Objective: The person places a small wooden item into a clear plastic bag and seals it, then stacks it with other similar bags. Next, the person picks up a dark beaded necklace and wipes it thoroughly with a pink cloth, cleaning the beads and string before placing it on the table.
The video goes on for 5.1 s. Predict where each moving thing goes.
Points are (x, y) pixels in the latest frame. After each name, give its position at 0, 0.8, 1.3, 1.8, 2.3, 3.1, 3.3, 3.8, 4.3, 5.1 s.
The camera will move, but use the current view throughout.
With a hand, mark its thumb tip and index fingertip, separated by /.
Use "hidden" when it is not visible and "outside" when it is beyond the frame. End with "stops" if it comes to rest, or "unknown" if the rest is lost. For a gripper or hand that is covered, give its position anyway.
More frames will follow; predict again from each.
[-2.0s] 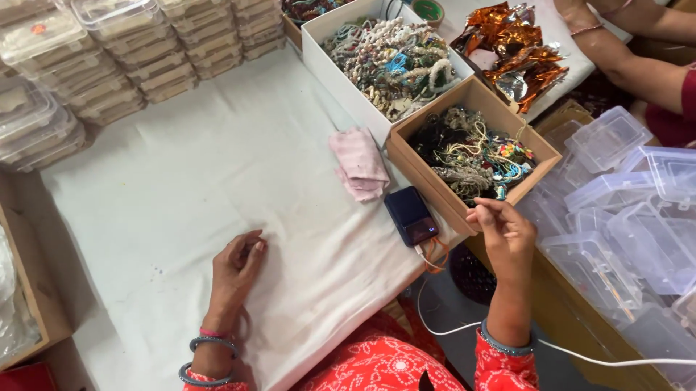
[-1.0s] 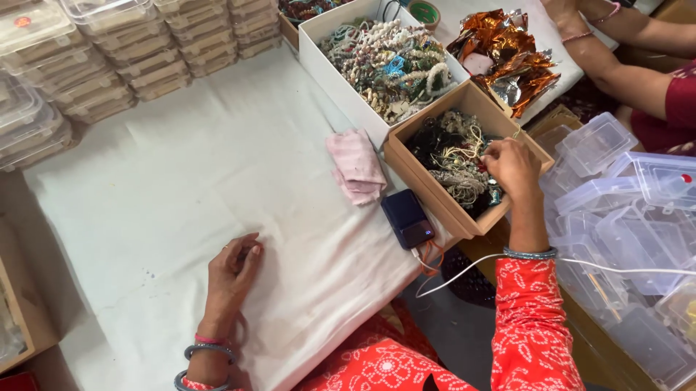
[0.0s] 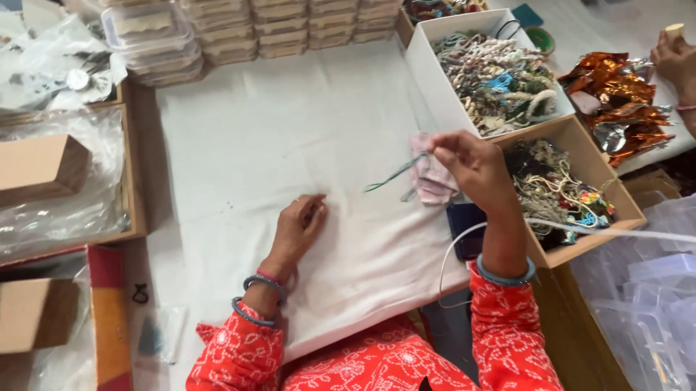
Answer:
dark green beaded necklace: (400, 174) (349, 189) (336, 193) (327, 201) (333, 195) (351, 191) (356, 190) (334, 200) (339, 201) (347, 200)
pink cloth: (432, 174) (425, 168) (357, 164) (356, 186) (395, 145) (330, 201) (311, 208) (371, 165) (377, 187) (396, 165)
left hand: (326, 210)/(326, 199) (331, 219)/(326, 207) (309, 211)/(306, 207) (309, 213)/(306, 207) (326, 208)/(315, 200) (305, 202)/(312, 197) (278, 192)/(304, 188) (294, 200)/(294, 190) (315, 228)/(315, 222) (310, 222)/(301, 221)
right hand: (439, 152)/(434, 146) (430, 165)/(422, 152) (374, 174)/(359, 162) (370, 196)/(351, 184) (408, 152)/(411, 139) (358, 196)/(347, 195) (316, 245)/(309, 217) (367, 178)/(372, 152) (382, 195)/(369, 179) (402, 175)/(394, 156)

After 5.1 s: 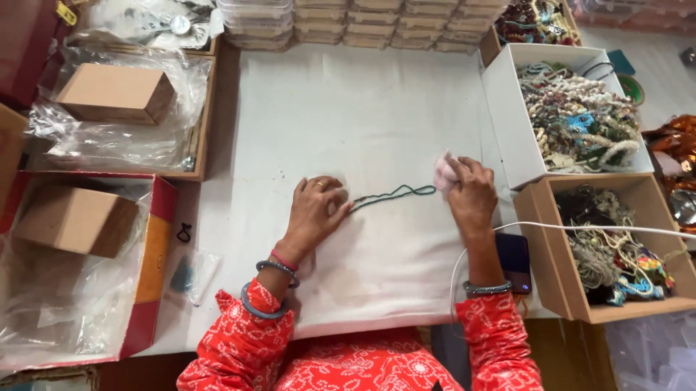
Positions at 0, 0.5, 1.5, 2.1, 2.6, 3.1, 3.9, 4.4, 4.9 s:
dark green beaded necklace: (394, 194) (402, 193) (415, 158) (380, 180) (395, 173) (354, 191) (404, 168) (356, 195) (391, 182)
pink cloth: (445, 174) (432, 176) (450, 168) (444, 168) (343, 192) (378, 178) (366, 191) (379, 184) (442, 160)
left hand: (352, 207)/(343, 204) (372, 197)/(373, 193) (387, 158)/(397, 148) (335, 202)/(325, 210) (330, 209)/(333, 206) (332, 205)/(336, 203) (334, 209)/(328, 205) (338, 210)/(328, 209) (366, 206)/(362, 194)
right hand: (451, 184)/(447, 163) (446, 187)/(436, 164) (457, 180)/(458, 157) (449, 174)/(456, 152) (355, 201)/(341, 188) (382, 192)/(380, 176) (369, 200)/(358, 189) (388, 193)/(374, 183) (452, 164)/(445, 152)

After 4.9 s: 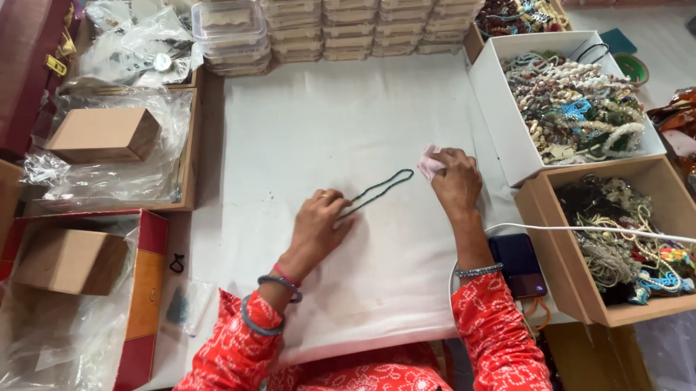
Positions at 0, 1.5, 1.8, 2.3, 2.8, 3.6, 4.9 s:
dark green beaded necklace: (376, 191) (388, 203) (376, 201) (368, 206) (364, 204) (393, 193) (399, 187)
pink cloth: (431, 164) (431, 162) (430, 162) (386, 172) (400, 174) (330, 227) (339, 216)
left hand: (354, 217)/(349, 206) (362, 214)/(353, 177) (349, 216)/(340, 200) (333, 224)/(331, 216) (330, 224)/(325, 210) (331, 224)/(307, 184) (320, 227)/(324, 217)
right hand: (442, 167)/(433, 155) (441, 167)/(436, 152) (439, 169)/(434, 152) (397, 185)/(389, 168) (411, 184)/(402, 164) (351, 227)/(328, 221) (348, 226)/(337, 203)

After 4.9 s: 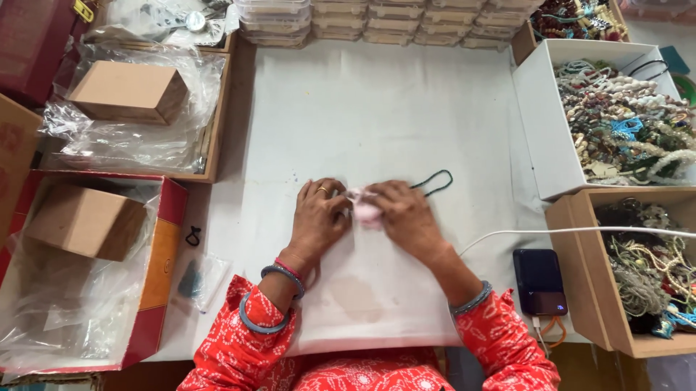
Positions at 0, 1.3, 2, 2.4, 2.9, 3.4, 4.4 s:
dark green beaded necklace: (431, 185) (402, 195) (413, 197) (424, 204) (401, 178) (397, 163) (412, 174)
pink cloth: (365, 207) (474, 189) (462, 175) (459, 176) (457, 173) (383, 202) (371, 214)
left hand: (344, 216)/(349, 206) (347, 212)/(348, 206) (359, 207)/(361, 204) (427, 194)/(441, 185) (384, 188)/(395, 167) (377, 255)/(381, 233) (357, 235)/(356, 229)
right hand: (373, 219)/(366, 194) (475, 200)/(467, 187) (467, 182)/(464, 168) (467, 180)/(464, 164) (474, 182)/(461, 164) (391, 210)/(379, 196) (375, 219)/(369, 199)

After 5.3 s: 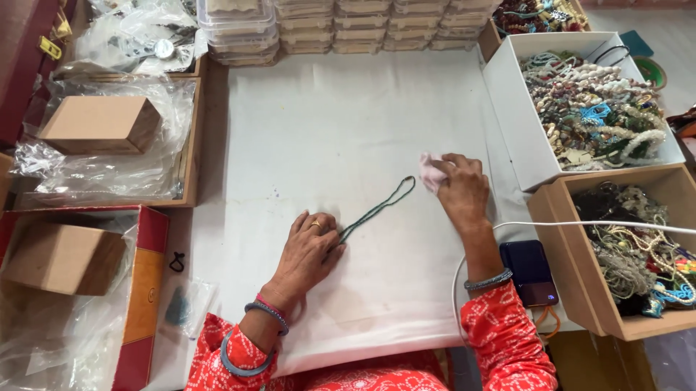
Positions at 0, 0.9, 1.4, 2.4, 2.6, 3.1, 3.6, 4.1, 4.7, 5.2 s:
dark green beaded necklace: (377, 209) (405, 189) (423, 169) (382, 188) (387, 200) (388, 200) (384, 203) (403, 191) (421, 189) (391, 190)
pink cloth: (432, 173) (442, 176) (442, 177) (390, 207) (426, 177) (436, 175) (431, 182) (447, 173) stops
left hand: (342, 248)/(337, 245) (404, 186)/(400, 181) (437, 144)/(446, 124) (348, 240)/(346, 217) (347, 241)/(346, 221) (342, 239)/(345, 225) (340, 236)/(342, 227) (364, 220)/(366, 208) (412, 196)/(412, 191) (367, 155)/(365, 138)
right hand: (442, 179)/(433, 164) (444, 178)/(445, 169) (448, 176)/(446, 168) (396, 215)/(389, 200) (428, 188)/(426, 171) (435, 190)/(432, 173) (431, 192)/(432, 176) (459, 182)/(454, 167) stops

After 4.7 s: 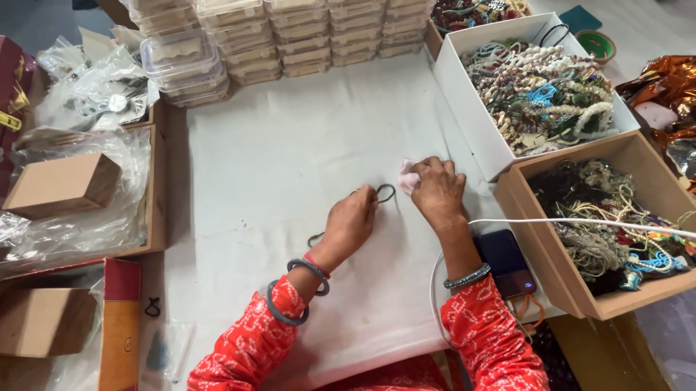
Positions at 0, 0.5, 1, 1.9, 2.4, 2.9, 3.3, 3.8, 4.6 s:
dark green beaded necklace: (381, 195) (352, 201) (343, 201) (347, 211) (352, 224) (356, 221) (358, 220) (350, 228) (328, 236)
pink cloth: (408, 178) (410, 178) (412, 177) (348, 201) (365, 186) (382, 183) (396, 189) (376, 206) (388, 190)
left hand: (373, 203)/(373, 198) (323, 171)/(318, 154) (339, 264)/(339, 245) (336, 264)/(331, 240) (329, 262)/(329, 243) (324, 260)/(326, 246) (321, 258)/(324, 246) (323, 258)/(322, 246) (305, 243)/(299, 240)
right hand: (421, 182)/(417, 170) (422, 182)/(416, 169) (421, 182)/(414, 169) (354, 212)/(344, 191) (374, 193)/(365, 176) (386, 192)/(380, 177) (399, 199)/(392, 189) (380, 221)/(374, 205) (408, 189)/(393, 179)

